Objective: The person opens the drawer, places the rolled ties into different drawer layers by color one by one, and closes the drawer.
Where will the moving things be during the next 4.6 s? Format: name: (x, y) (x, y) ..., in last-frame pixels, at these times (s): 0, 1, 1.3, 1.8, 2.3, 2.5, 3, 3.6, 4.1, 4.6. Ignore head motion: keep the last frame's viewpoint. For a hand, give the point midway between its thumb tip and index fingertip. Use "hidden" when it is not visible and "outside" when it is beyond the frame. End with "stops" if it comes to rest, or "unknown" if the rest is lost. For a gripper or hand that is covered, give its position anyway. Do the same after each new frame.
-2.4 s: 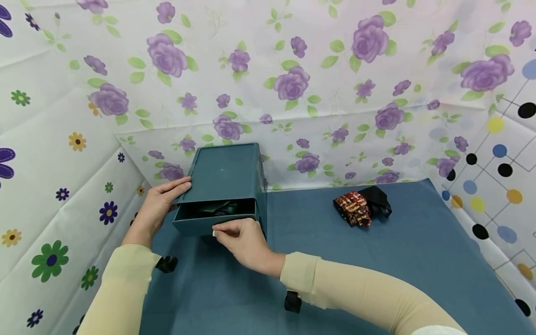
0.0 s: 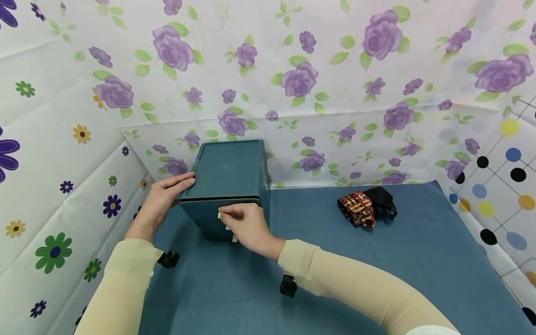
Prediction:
teal plastic drawer with pull tab: (218, 225) (218, 225) (218, 225) (218, 225) (220, 223) (219, 223) (219, 225) (218, 228) (218, 232) (216, 236)
right hand: (218, 211) (218, 208) (218, 210) (224, 229) (224, 225) (223, 224) (223, 226) (222, 232) (222, 237) (220, 242)

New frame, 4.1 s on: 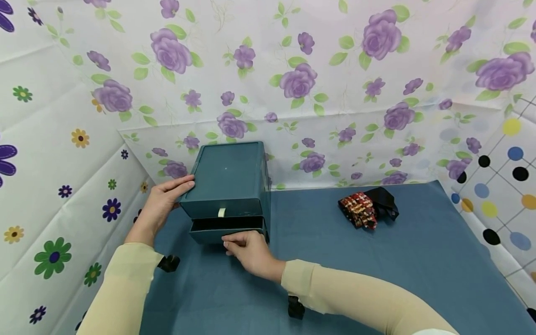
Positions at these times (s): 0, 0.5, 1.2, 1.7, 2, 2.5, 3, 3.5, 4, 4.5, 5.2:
teal plastic drawer with pull tab: (218, 235) (216, 239) (216, 244) (217, 246) (217, 249) (216, 255) (216, 258) stops
right hand: (222, 240) (220, 244) (219, 250) (220, 252) (219, 255) (218, 262) (216, 264) (214, 269) (233, 226) (300, 160) (353, 183)

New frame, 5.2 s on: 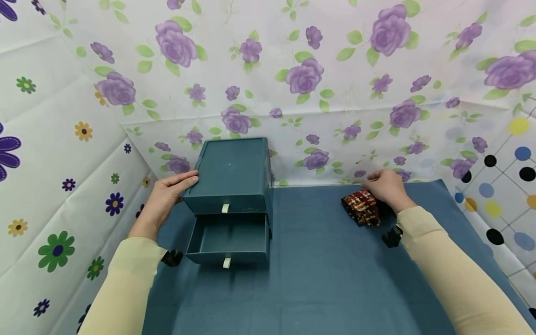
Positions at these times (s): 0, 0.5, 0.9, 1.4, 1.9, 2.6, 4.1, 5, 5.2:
rolled red plaid tie: (362, 207) (362, 207) (360, 208) (356, 209) (351, 214) (351, 217) (329, 189) (294, 183) (282, 189)
right hand: (357, 181) (363, 190) (359, 198) (354, 204) (347, 208) (346, 214) (326, 181) (292, 174) (280, 180)

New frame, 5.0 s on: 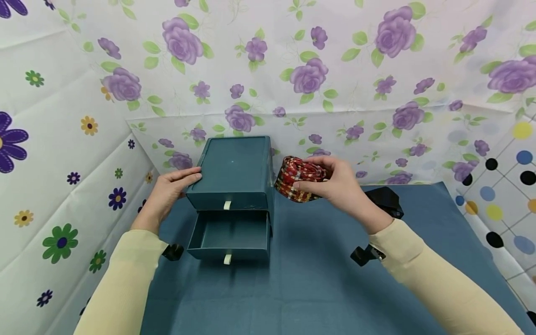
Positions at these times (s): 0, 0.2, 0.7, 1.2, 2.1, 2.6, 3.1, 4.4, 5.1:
rolled red plaid tie: (300, 180) (288, 185) (251, 201) (232, 214) (226, 226) (227, 226) (227, 228) (223, 234) (224, 234)
right hand: (295, 173) (283, 178) (246, 195) (227, 208) (223, 221) (223, 226) (224, 223) (228, 233) (225, 231)

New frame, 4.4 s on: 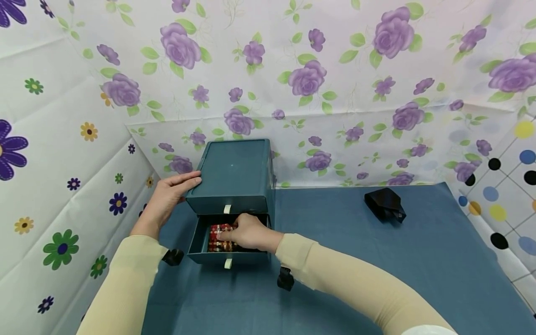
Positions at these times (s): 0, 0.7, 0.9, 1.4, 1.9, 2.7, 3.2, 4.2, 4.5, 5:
rolled red plaid tie: (223, 238) (223, 238) (225, 238) (225, 240) (236, 234) stops
right hand: (228, 236) (225, 234) (228, 231) (231, 224) (229, 238) (228, 268) (226, 264) (223, 261) stops

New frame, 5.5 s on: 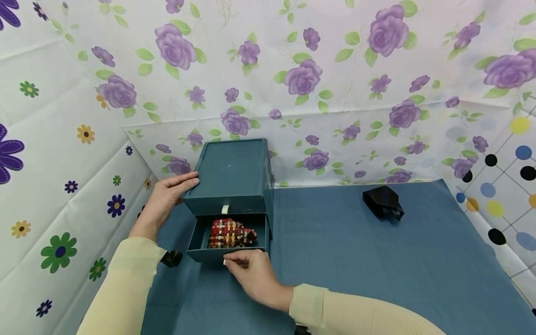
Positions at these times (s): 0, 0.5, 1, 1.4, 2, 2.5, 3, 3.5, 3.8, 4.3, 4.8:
teal plastic drawer with pull tab: (220, 253) (220, 250) (220, 247) (221, 244) (221, 239) (222, 238) (219, 251) (214, 251) stops
right hand: (222, 257) (223, 253) (223, 249) (224, 247) (225, 241) (225, 241) (221, 256) (206, 251) (208, 249) (210, 248) (215, 277)

